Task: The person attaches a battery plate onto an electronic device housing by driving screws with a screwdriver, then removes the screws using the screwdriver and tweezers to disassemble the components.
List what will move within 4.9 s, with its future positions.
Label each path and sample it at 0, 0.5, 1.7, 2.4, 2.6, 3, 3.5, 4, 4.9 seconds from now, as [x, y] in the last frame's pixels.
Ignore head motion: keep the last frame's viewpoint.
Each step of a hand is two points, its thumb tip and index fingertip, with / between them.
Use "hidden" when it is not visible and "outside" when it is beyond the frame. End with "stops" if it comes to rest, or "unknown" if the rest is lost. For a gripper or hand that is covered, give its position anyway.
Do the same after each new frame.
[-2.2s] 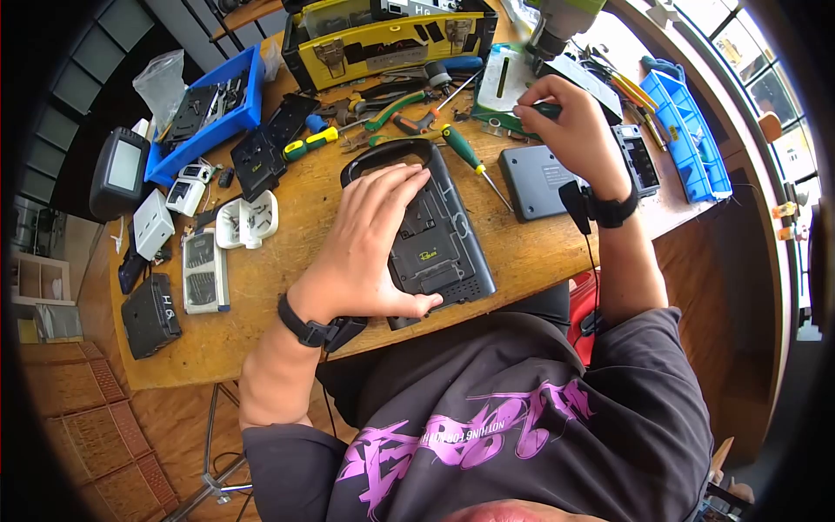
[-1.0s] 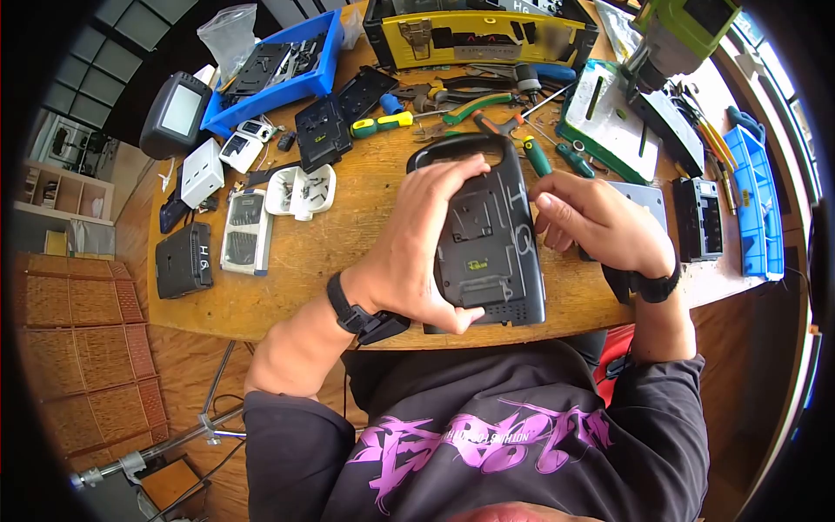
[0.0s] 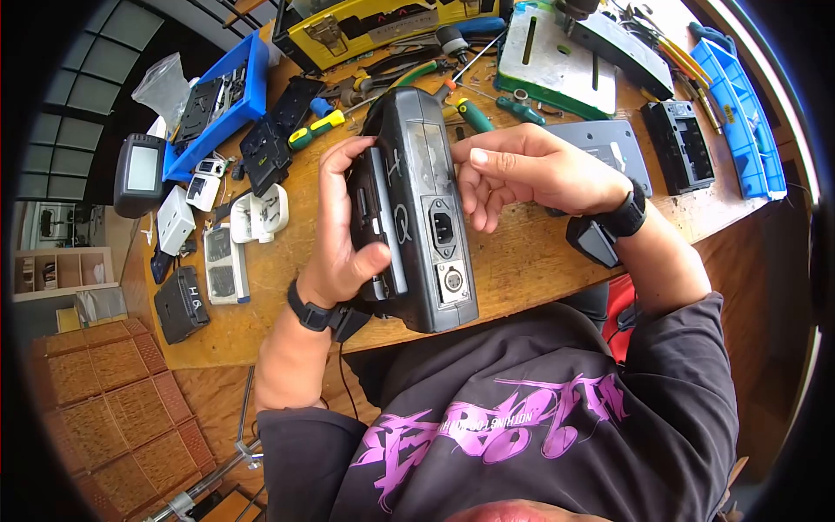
black device housing with handle: [420, 211] [386, 216] [408, 219] [397, 224] [389, 223] [387, 224] [404, 221] [392, 222] [392, 222]
left hand: [387, 259]/[365, 142] [330, 205]/[341, 144] [360, 234]/[370, 148] [352, 232]/[361, 145] [335, 219]/[352, 145] [348, 208]/[353, 143] [354, 201]/[330, 125] [278, 158]/[256, 133] [275, 170]/[250, 155]
right hand: [476, 148]/[462, 190] [474, 183]/[417, 158] [468, 209]/[413, 151] [470, 223]/[410, 153] [474, 224]/[413, 157] [474, 220]/[416, 160] [484, 135]/[457, 102] [483, 127]/[473, 114] [478, 131]/[473, 121]

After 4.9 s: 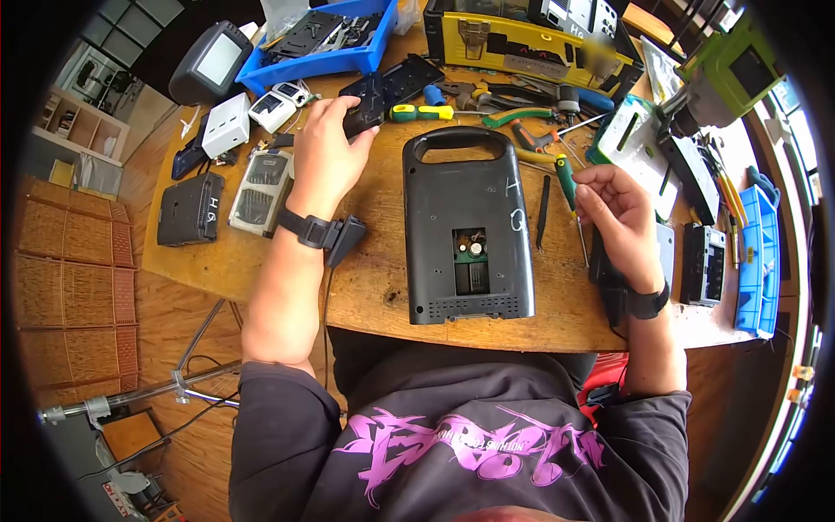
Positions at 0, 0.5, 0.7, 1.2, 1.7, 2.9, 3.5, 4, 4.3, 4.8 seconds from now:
black battery plate with yellow logo: [361, 106] [354, 87] [403, 109] [480, 229] [485, 245] stops
left hand: [371, 128]/[354, 101] [346, 99]/[346, 79] [383, 141]/[411, 102] [480, 309]/[517, 238] [490, 280]/[489, 137] [460, 179]/[479, 158] [459, 180]/[477, 157] [465, 175]/[478, 159] [467, 163]/[479, 157] [470, 158]/[477, 161]
right hand: [580, 190]/[576, 179] [580, 189]/[577, 180] [581, 188]/[578, 179] [582, 189]/[578, 179] [622, 166]/[619, 160] [670, 159]/[640, 156] [661, 156]/[633, 156] stops

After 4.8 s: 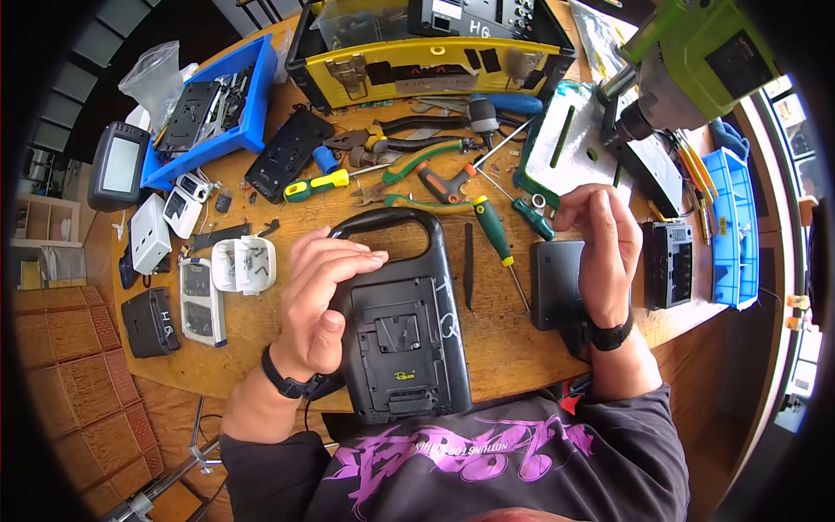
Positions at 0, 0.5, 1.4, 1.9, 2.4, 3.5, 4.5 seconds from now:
green screwdriver with yellow cap: [498, 240] [498, 240] [499, 222] [265, 181] [213, 245] [213, 254] [189, 216]
left hand: [340, 321]/[371, 265] [330, 323]/[369, 265] [317, 330]/[350, 284] [326, 316]/[342, 293] [334, 315]/[334, 295] [327, 331]/[340, 298] [337, 326]/[339, 294]
right hand: [599, 194]/[564, 202] [586, 198]/[555, 206] [492, 243]/[500, 204] [211, 228]/[204, 113] [196, 267]/[186, 233] [203, 278]/[192, 246] [168, 235]/[157, 215]

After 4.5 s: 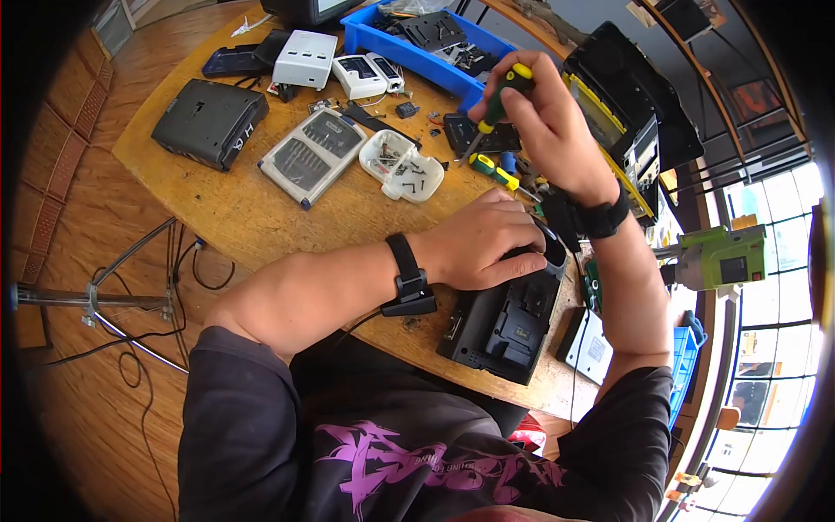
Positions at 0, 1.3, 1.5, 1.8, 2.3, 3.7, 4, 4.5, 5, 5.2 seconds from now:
black battery plate with yellow logo: [522, 317] [522, 317] [522, 317] [522, 317] [522, 317] [520, 303] [522, 305] [528, 307] [527, 306] [536, 299]
green screwdriver with yellow cap: [494, 110] [415, 180] [418, 161] [532, 139] [620, 281] [604, 297] [594, 302] [587, 302] [615, 305] [624, 304]
left hand: [540, 266]/[536, 249] [536, 264]/[534, 251] [537, 264]/[534, 249] [540, 264]/[541, 253] [557, 300]/[556, 253] [498, 362]/[565, 267] [499, 359]/[570, 263] [505, 356]/[577, 261] [505, 357]/[574, 268] [529, 364]/[564, 266]
right hand: [492, 102]/[490, 81] [420, 187]/[420, 182] [421, 173]/[417, 167] [502, 150]/[501, 140] [594, 265]/[600, 257] [585, 285]/[592, 279] [575, 289]/[580, 281] [564, 295]/[570, 286] [590, 280]/[600, 273] [608, 274]/[615, 275]

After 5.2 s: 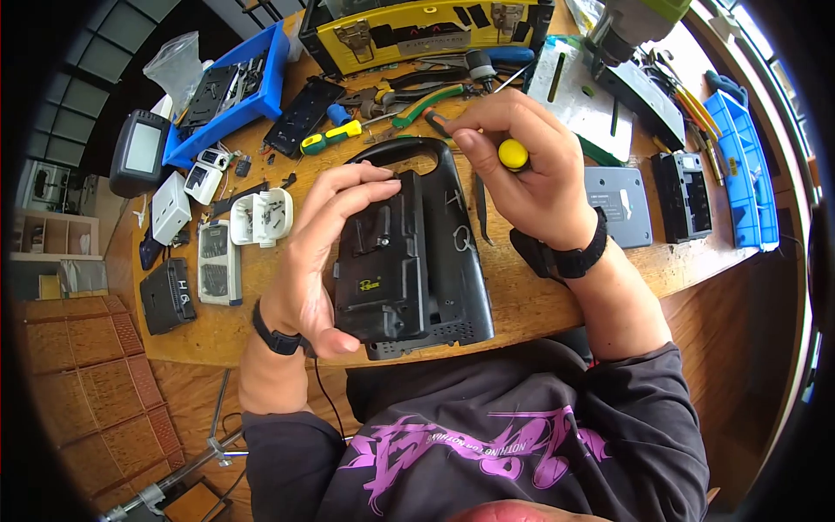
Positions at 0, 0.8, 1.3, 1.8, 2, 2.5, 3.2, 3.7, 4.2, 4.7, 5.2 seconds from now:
black battery plate with yellow logo: [378, 258] [402, 257] [420, 264] [417, 262] [420, 265] [421, 261] [427, 260] [333, 225] [375, 245] [409, 248] [430, 241]
green screwdriver with yellow cap: [515, 157] [515, 156] [506, 158] [508, 157] [508, 157] [506, 157] [506, 156] [509, 155] [510, 151] [491, 147] [471, 141]
left hand: [366, 365]/[387, 190] [393, 357]/[397, 193] [440, 347]/[427, 203] [435, 343]/[433, 206] [435, 345]/[438, 210] [436, 337]/[435, 205] [444, 333]/[444, 204] [236, 309]/[349, 148] [359, 361]/[365, 161] [429, 334]/[403, 180] [461, 303]/[413, 185]
right hand: [459, 137]/[468, 129] [470, 136]/[482, 127] [466, 144]/[475, 132] [466, 142]/[475, 134] [466, 142]/[474, 133] [465, 143]/[474, 134] [465, 142]/[474, 133] [464, 141]/[476, 132] [468, 137]/[476, 127] [468, 144]/[474, 131] [475, 146]/[472, 133]

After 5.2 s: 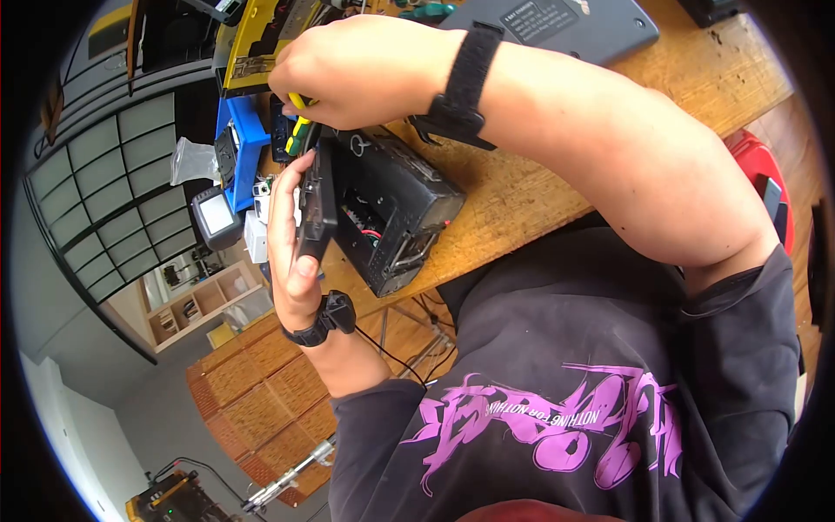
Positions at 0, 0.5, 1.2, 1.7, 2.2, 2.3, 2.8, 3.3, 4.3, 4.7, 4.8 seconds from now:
black battery plate with yellow logo: [316, 204] [308, 199] [336, 197] [351, 202] [348, 207] [350, 207] [352, 208] [345, 210] stops
green screwdriver with yellow cap: [300, 100] [344, 118] [343, 120] [350, 115] [354, 113] [351, 113] [345, 114] [347, 112] [129, 179] [172, 206] [183, 204]
left hand: [311, 259]/[307, 158] [303, 246]/[307, 149] [360, 242]/[312, 153] [413, 260]/[304, 159] [375, 270]/[295, 177] [376, 275]/[291, 182] [372, 273]/[282, 190] [350, 289]/[289, 184] [265, 224]/[277, 181] [278, 216]/[292, 179] [277, 215]/[293, 176]
right hand: [302, 103]/[301, 91] [377, 108]/[359, 97] [379, 104]/[362, 98] [374, 112]/[365, 102] [362, 127]/[358, 109] [356, 128]/[355, 112] [349, 132]/[339, 120] [353, 131]/[343, 120] [151, 196]/[147, 178] [180, 211]/[158, 196] [189, 205]/[163, 195]

